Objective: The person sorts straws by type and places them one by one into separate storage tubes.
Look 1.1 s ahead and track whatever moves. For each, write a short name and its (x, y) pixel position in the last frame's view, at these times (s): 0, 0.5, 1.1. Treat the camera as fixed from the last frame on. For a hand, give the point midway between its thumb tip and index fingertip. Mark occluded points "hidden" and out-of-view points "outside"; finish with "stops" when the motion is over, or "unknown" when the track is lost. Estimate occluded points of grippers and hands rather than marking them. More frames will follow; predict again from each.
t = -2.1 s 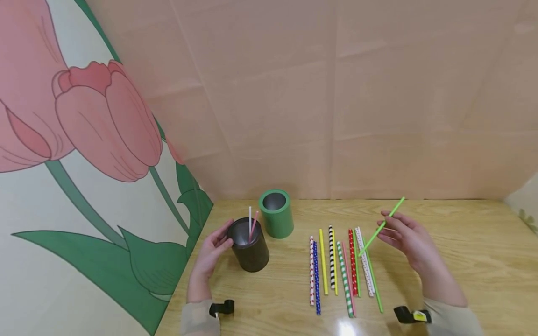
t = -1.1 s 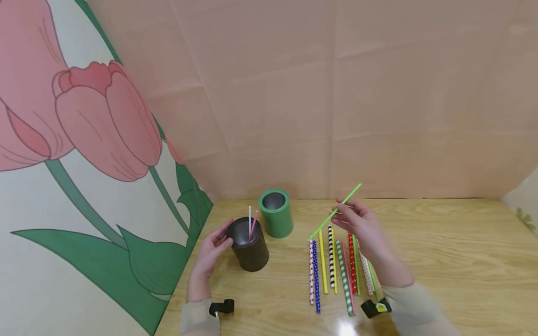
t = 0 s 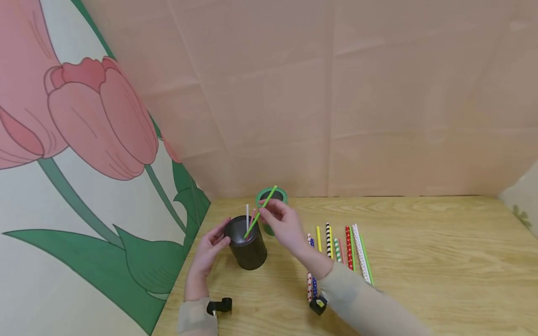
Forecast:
plain green straw: (261, 212) (248, 235) (248, 235)
right hand: (269, 207) (269, 210) (280, 206)

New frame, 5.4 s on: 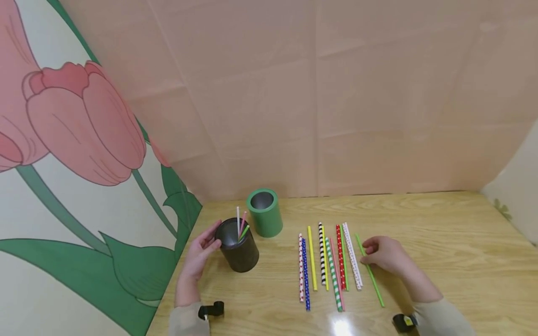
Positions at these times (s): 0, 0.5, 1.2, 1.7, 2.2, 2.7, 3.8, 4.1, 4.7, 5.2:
plain green straw: (370, 271) (370, 269) (374, 269) (380, 260) (376, 244) (370, 232) (354, 218) (342, 215) (293, 215) (265, 216)
right hand: (373, 254) (374, 254) (377, 253) (386, 242) (387, 229) (383, 219) (371, 209) (358, 206) (312, 207) (280, 210)

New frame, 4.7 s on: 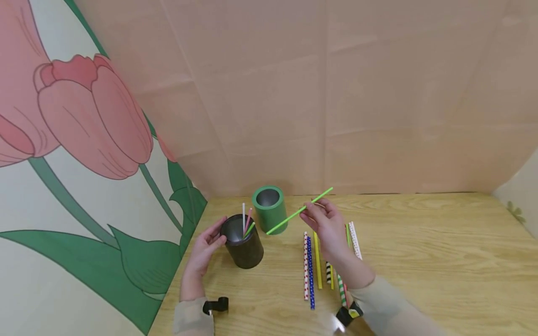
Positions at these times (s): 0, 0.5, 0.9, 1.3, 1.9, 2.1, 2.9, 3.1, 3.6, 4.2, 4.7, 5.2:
plain green straw: (300, 211) (271, 212) (261, 217) (254, 222) (249, 230) stops
plain white straw: (356, 241) (356, 241) (356, 241) (356, 241) (356, 241) (356, 241) (356, 241) (356, 241) (356, 241) (356, 241) (366, 253) (370, 253)
right hand: (319, 203) (287, 206) (273, 213) (266, 218) (265, 219) (266, 218) (308, 207) (333, 207) (369, 228) (369, 243) stops

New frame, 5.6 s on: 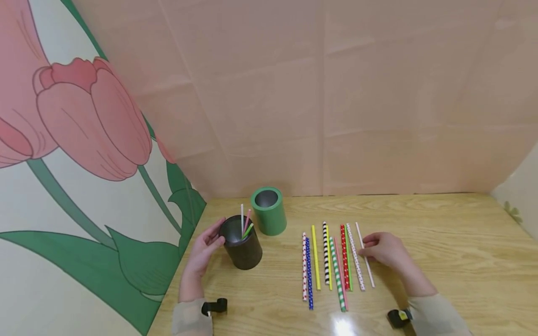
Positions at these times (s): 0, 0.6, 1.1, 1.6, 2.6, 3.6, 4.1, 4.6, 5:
plain white straw: (365, 255) (366, 256) (366, 255) (368, 256) (377, 232) (359, 215) (337, 212) (301, 209) (282, 209)
right hand: (372, 248) (373, 250) (375, 250) (376, 248) (382, 224) (372, 208) (352, 204) (317, 201) (296, 203)

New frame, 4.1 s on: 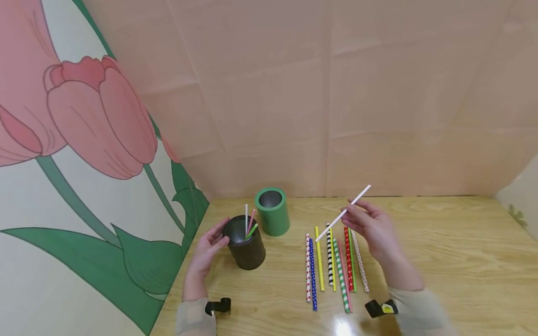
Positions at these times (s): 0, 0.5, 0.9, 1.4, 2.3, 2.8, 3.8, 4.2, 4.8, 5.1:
plain white straw: (343, 213) (306, 210) (287, 210) (262, 221) (252, 229) stops
right hand: (357, 206) (322, 202) (302, 203) (272, 216) (264, 219) (267, 218) (345, 222) (356, 241) (361, 245) (363, 246)

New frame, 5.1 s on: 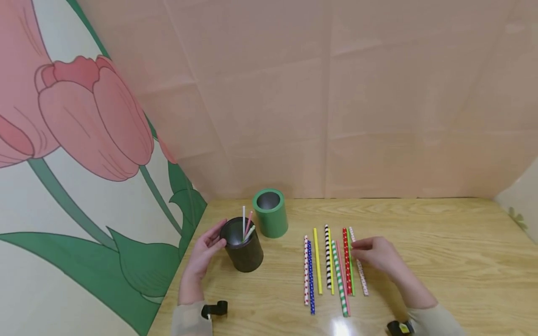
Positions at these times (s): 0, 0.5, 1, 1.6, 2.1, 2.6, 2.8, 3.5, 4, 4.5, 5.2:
plain green straw: (351, 263) (351, 263) (351, 263) (350, 262) (349, 261) (351, 263) (352, 263) (351, 264) (353, 263) (355, 255) (347, 235)
white straw with small dots: (359, 263) (364, 264) (365, 264) (372, 267) stops
right hand: (362, 249) (364, 253) (361, 255) (361, 256) (359, 256) (359, 256) (360, 256) (360, 256) (361, 256) (363, 246) (358, 226)

